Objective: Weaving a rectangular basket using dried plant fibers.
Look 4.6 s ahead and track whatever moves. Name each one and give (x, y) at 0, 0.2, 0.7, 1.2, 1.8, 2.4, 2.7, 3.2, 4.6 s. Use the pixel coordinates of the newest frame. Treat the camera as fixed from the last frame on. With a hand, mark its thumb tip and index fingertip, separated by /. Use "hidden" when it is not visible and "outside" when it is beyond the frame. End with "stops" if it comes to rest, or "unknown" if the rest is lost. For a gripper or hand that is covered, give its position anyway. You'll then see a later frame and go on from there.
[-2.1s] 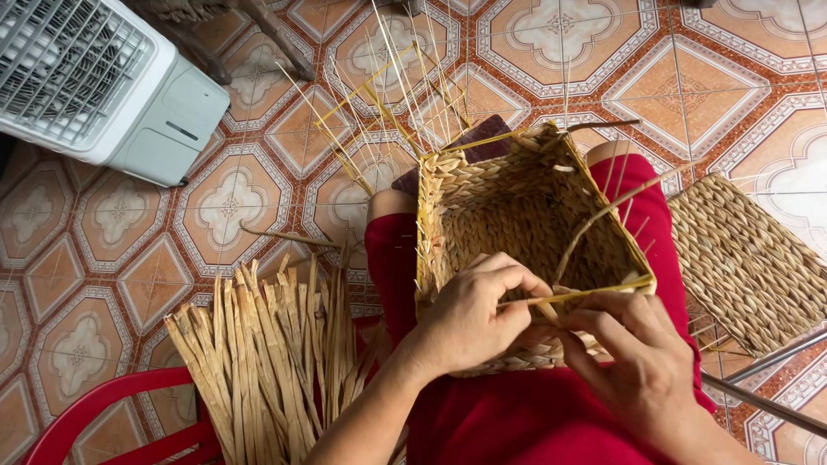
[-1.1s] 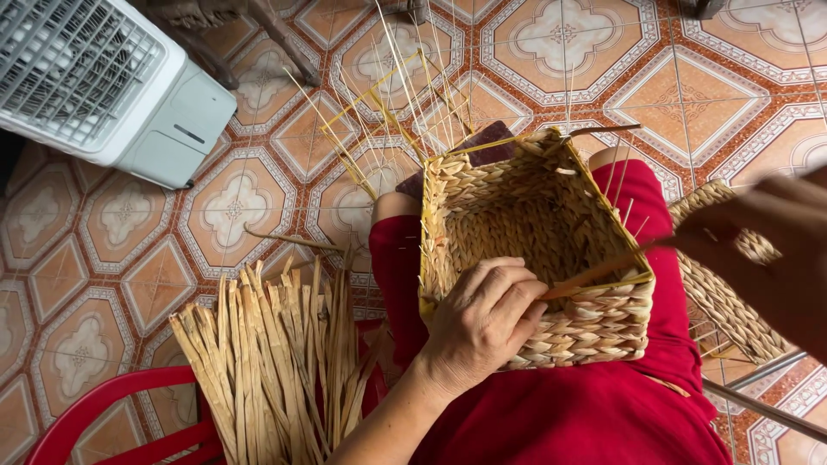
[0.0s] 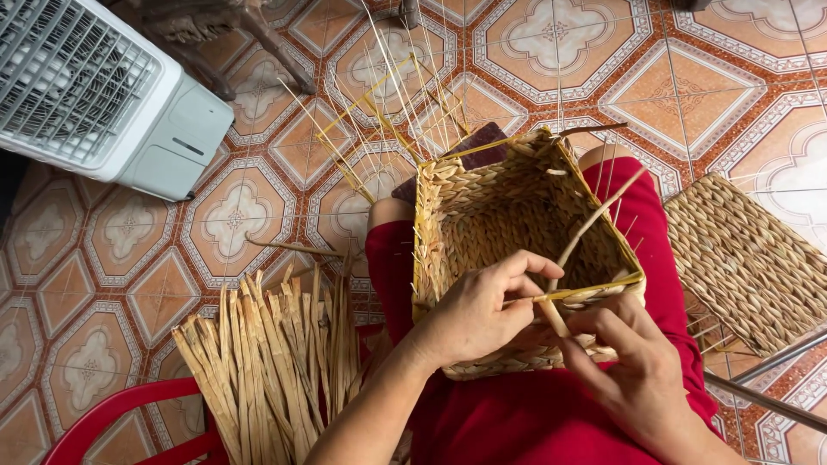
dried fiber weaving strand: (581, 232) (580, 243) (581, 299) (618, 319) (548, 242) (574, 233) (575, 237) (575, 326) (594, 214)
left hand: (534, 304)/(553, 277) (525, 303)/(547, 287) (560, 301)/(555, 293) (542, 310)/(540, 285) (545, 298)/(549, 278) (535, 301)/(558, 269) (532, 297)/(552, 278) (496, 273)/(509, 259) (557, 249)/(547, 257)
right hand: (567, 346)/(570, 326) (582, 349)/(587, 345) (604, 311)/(610, 295) (744, 325)/(740, 321) (548, 200)/(543, 182) (558, 338)/(576, 301) (568, 330)/(576, 318) (603, 358)/(586, 323) (648, 178)/(643, 163)

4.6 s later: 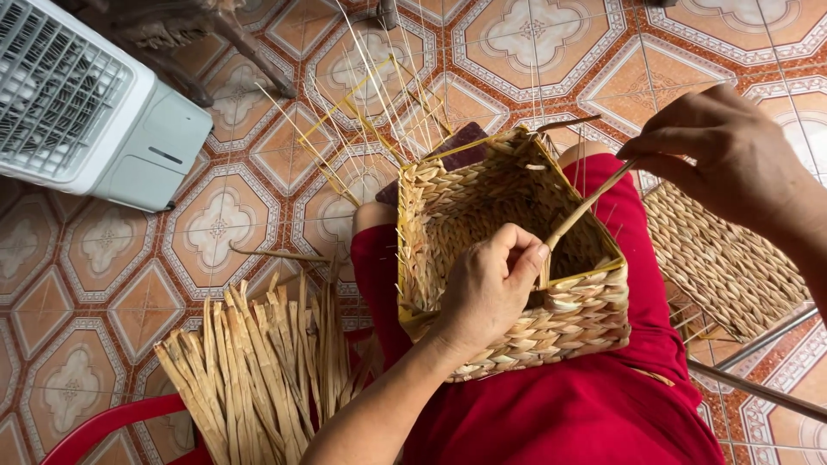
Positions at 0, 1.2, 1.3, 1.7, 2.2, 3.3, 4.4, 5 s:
dried fiber weaving strand: (581, 211) (571, 248) (581, 250) (588, 318) (585, 365) (555, 229) (558, 245) (589, 369)
left hand: (546, 247)/(537, 255) (577, 318)/(553, 307) (582, 315)/(558, 299) (573, 314)/(565, 302) (572, 310)/(562, 302) (567, 305)/(554, 302) (556, 292)/(554, 298) (549, 294)/(545, 295)
right hand: (632, 173)/(627, 159) (577, 225)/(568, 230) (578, 247)/(566, 248) (641, 346)/(634, 332) (610, 382)/(596, 310) (564, 267)/(554, 249) (631, 295)/(633, 275) outside

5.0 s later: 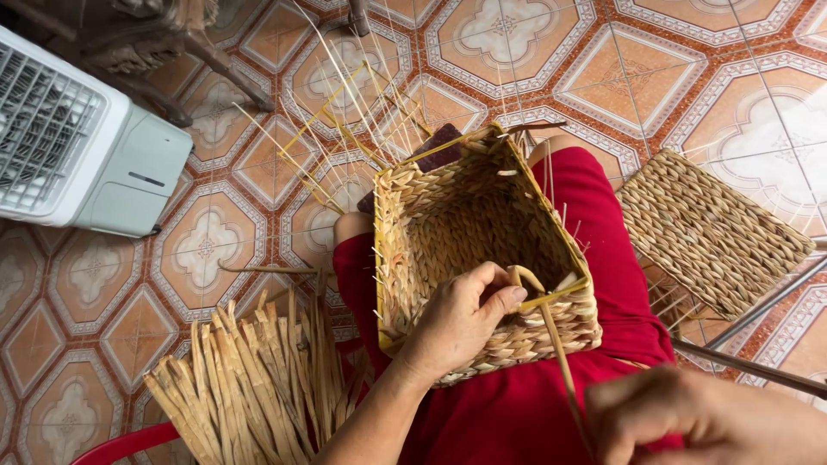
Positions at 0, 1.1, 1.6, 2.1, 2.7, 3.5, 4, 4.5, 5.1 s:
woven rectangular basket: (481, 252) (493, 270) (446, 287) (446, 287) (446, 287) (446, 287) (431, 252) (457, 281) (491, 262)
dried fiber weaving strand: (562, 362) (516, 219) (517, 217) (508, 212) (516, 211) (510, 237) (530, 247) (521, 234) (513, 222)
left hand: (520, 291)/(518, 292) (541, 302)/(531, 306) (522, 206)/(537, 214) (509, 190)/(531, 205) (523, 203)/(530, 205) (517, 209)/(516, 208) (539, 255)/(533, 248) (568, 298)/(562, 288) (543, 313)/(527, 291)
right hand: (622, 454)/(621, 462) outside unknown

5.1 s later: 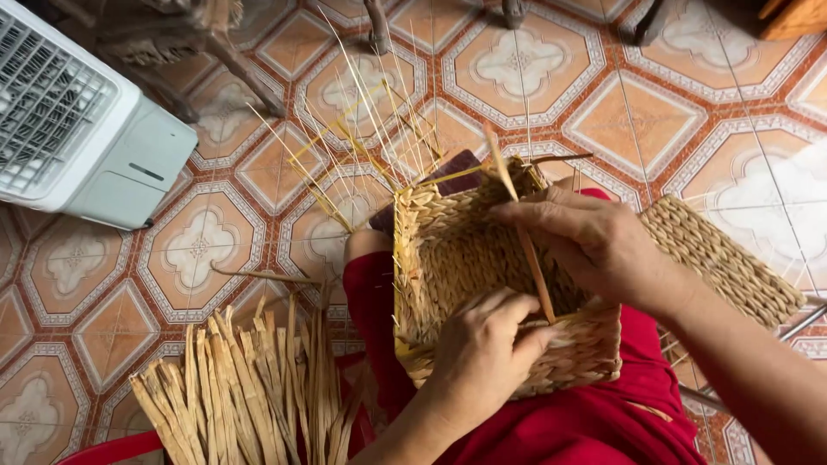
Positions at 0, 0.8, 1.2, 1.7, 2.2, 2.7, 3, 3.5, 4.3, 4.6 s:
woven rectangular basket: (501, 278) (494, 271) (500, 268) (504, 268) (503, 265) (499, 261) (501, 262) (505, 263) (498, 263) (498, 264)
dried fiber weaving strand: (527, 239) (565, 289) (559, 288) (581, 296) (570, 297) (579, 295) (580, 298) (570, 289) (568, 350) (583, 401)
left hand: (553, 333)/(537, 310) (560, 348)/(539, 336) (562, 341)/(539, 322) (572, 336)/(551, 333) (566, 346)/(545, 317) (568, 336)/(546, 332) (564, 334)/(543, 315) (565, 324)/(549, 325) (557, 313)/(542, 321) (558, 316)/(541, 322)
right hand: (529, 240)/(504, 215) (561, 256)/(545, 248) (539, 283)/(529, 270) (569, 307)/(551, 298) (552, 314)/(549, 298) (556, 322)/(549, 296) (566, 319)/(546, 304) (550, 320)/(540, 288) (577, 397)/(580, 383) (605, 372)/(594, 365)

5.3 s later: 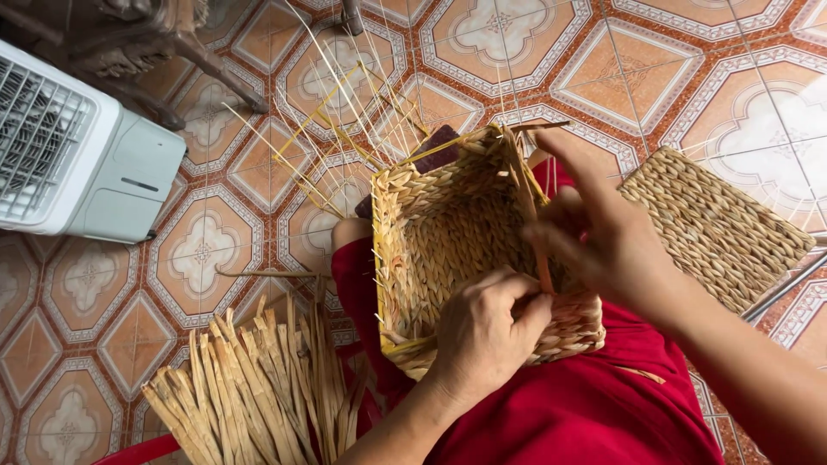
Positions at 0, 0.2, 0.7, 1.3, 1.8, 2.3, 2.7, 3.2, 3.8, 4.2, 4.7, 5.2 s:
dried fiber weaving strand: (535, 232) (536, 240) (574, 257) (560, 284) (562, 286) (558, 285) (588, 346) (635, 370) (568, 240) (597, 245) (581, 270) (557, 277)
left hand: (552, 299)/(545, 296) (540, 294)/(532, 302) (571, 301)/(553, 296) (569, 318)/(544, 302) (565, 325)/(545, 313) (544, 315)/(549, 309) (546, 298)/(545, 308) (548, 298)/(538, 297) (571, 309)/(553, 309) (566, 311)/(548, 314) (552, 309)/(549, 313) (572, 321)/(546, 315)
right hand: (537, 237)/(543, 149) (542, 224)/(517, 207) (569, 259)/(549, 252) (561, 287)/(554, 263) (578, 295)/(547, 253) (587, 330)/(568, 310) (636, 421)/(631, 417) (624, 379)/(604, 348) (581, 241)/(582, 187) (602, 306)/(550, 265) (600, 333)/(583, 310) (568, 260)/(550, 238)

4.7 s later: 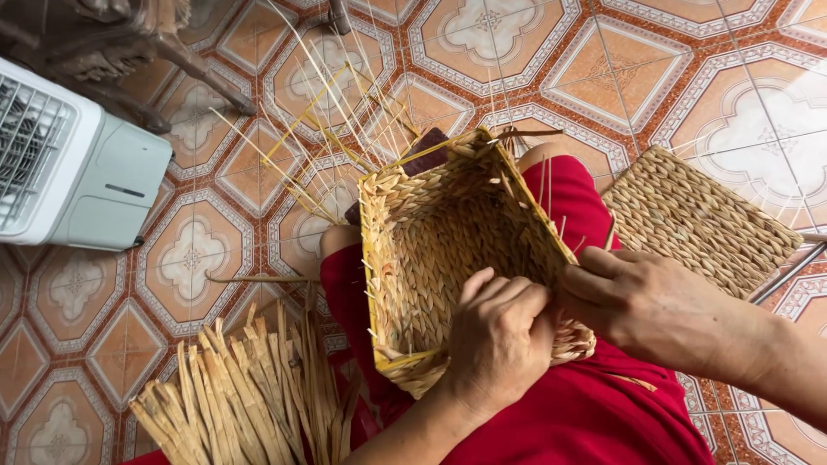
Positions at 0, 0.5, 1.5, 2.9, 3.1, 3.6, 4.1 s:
dried fiber weaving strand: (575, 265) (551, 272) (566, 302) (589, 243) (579, 265) (577, 281) (568, 296)
left hand: (547, 305)/(544, 309) (567, 316)/(541, 311) (571, 328)/(545, 304) (574, 310)/(554, 311) (568, 307)/(549, 310) (574, 320)/(548, 316) (573, 323)/(548, 299)
right hand: (596, 327)/(579, 304) (562, 255)/(544, 233) (560, 305)/(544, 287) (616, 215)/(600, 185) (588, 249)/(563, 234) (578, 262)/(566, 254) (561, 298)/(543, 276)

